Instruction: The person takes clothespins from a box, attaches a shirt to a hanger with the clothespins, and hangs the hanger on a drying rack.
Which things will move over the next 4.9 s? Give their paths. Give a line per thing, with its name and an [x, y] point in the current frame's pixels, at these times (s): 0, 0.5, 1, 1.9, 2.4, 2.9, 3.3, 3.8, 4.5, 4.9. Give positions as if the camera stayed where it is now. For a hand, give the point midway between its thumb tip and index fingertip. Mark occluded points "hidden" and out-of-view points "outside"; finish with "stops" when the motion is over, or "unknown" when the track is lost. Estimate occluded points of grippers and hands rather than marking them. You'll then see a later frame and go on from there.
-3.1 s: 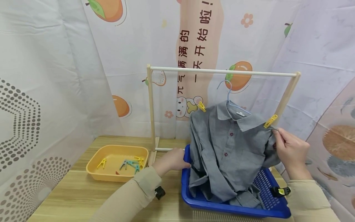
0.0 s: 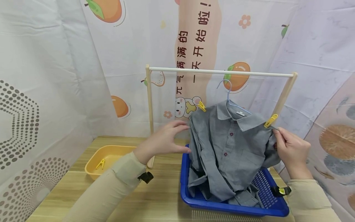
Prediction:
gray button-up shirt: [230, 152] [230, 151] [230, 152] [232, 152] [235, 149] [237, 150] stops
light blue clothes hanger: [229, 102] [229, 101] [228, 102] [232, 101] [236, 98] [239, 99] [239, 99] [240, 100] [236, 103] [235, 104]
yellow clothespin: [202, 107] [202, 107] [202, 107] [205, 106] [210, 104] [213, 104] [213, 104] [213, 105] [211, 109] [211, 111]
yellow clothespin: [271, 121] [271, 121] [271, 121] [274, 120] [278, 117] [281, 117] [281, 117] [281, 118] [278, 119] [277, 120]
left hand: [189, 140] [201, 146] [212, 154] [221, 168] [224, 172] [222, 177] [224, 177] [225, 180] [221, 183] [219, 182]
right hand: [278, 133] [278, 132] [278, 133] [281, 131] [288, 131] [290, 130] [290, 130] [289, 130] [286, 131] [286, 130]

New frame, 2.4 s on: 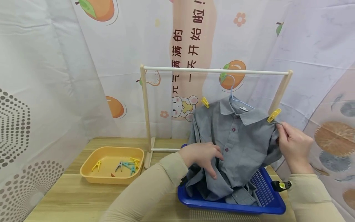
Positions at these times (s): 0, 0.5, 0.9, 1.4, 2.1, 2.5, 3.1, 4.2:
light blue clothes hanger: [232, 97] [235, 98] [234, 98] [235, 99] [232, 102] [231, 103] stops
yellow clothespin: [206, 103] [208, 103] [208, 104] [209, 104] [207, 109] [207, 110] stops
left hand: [220, 172] [218, 176] [221, 176] [222, 179] [218, 183] [216, 181] [214, 178] [218, 170]

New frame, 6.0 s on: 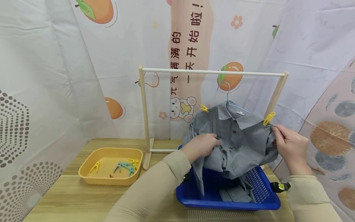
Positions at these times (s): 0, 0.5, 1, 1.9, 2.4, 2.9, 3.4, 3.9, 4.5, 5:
gray button-up shirt: [230, 146] [228, 144] [224, 141] [215, 138] [207, 137] [200, 135] [191, 135] [185, 136] [186, 144] [186, 148]
light blue clothes hanger: [228, 102] [226, 101] [224, 100] [218, 99] [213, 99] [207, 98] [199, 97] [193, 97] [189, 100] [189, 101]
yellow clothespin: [204, 109] [202, 108] [198, 107] [192, 105] [186, 105] [180, 104] [173, 104] [168, 105] [167, 109] [166, 110]
yellow clothespin: [269, 118] [267, 118] [265, 118] [258, 118] [251, 118] [245, 116] [236, 115] [229, 114] [225, 116] [224, 116]
left hand: [215, 147] [208, 141] [199, 136] [177, 129] [164, 126] [153, 124] [144, 125] [136, 127] [146, 143] [149, 159]
right hand: [276, 129] [274, 128] [272, 129] [263, 128] [256, 127] [249, 126] [241, 126] [234, 124] [231, 125] [230, 125]

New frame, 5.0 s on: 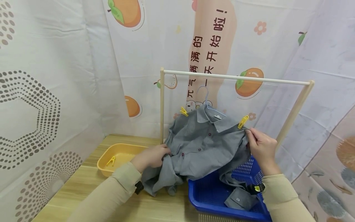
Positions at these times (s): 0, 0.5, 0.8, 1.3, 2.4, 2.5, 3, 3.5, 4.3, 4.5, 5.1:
gray button-up shirt: [202, 151] [202, 152] [203, 152] [203, 152] [206, 149] [206, 149] [207, 149] [208, 147] [208, 148] [208, 148] [208, 151]
light blue clothes hanger: [207, 104] [208, 105] [208, 106] [209, 105] [214, 103] [214, 102] [213, 103] [212, 105] [212, 108] [212, 110] [212, 112]
yellow clothespin: [184, 112] [185, 113] [186, 114] [187, 113] [191, 109] [191, 109] [190, 110] [189, 113] [191, 116] [191, 116] [192, 119]
yellow clothespin: [243, 121] [244, 123] [244, 123] [245, 122] [249, 118] [250, 118] [248, 117] [247, 118] [248, 120] [248, 121] [247, 123]
left hand: [164, 159] [165, 162] [166, 156] [166, 148] [182, 144] [184, 145] [201, 156] [218, 167] [235, 181] [236, 183] [240, 190]
right hand: [248, 131] [249, 131] [250, 131] [251, 131] [255, 128] [255, 128] [253, 126] [252, 127] [252, 128] [253, 129] [252, 131]

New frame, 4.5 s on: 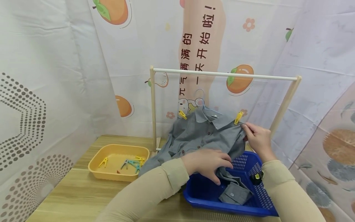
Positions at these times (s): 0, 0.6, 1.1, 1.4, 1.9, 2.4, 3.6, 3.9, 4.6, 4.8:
gray button-up shirt: [200, 146] [200, 149] [200, 149] [200, 150] [200, 149] [200, 150] [200, 150] [201, 149] [202, 141] [204, 139]
left hand: [227, 179] [232, 186] [235, 191] [237, 197] [238, 198] [235, 197] [232, 188] [234, 183] [225, 169] [221, 165]

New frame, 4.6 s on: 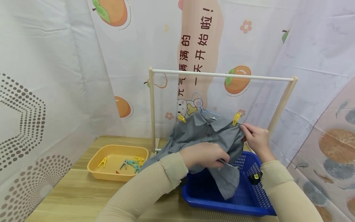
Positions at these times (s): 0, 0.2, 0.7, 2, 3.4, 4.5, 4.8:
gray button-up shirt: [201, 141] [202, 139] [205, 148] [195, 152] [195, 154] [194, 157] [193, 157]
left hand: [223, 168] [219, 164] [204, 152] [138, 143] [118, 182] [128, 164] [131, 149]

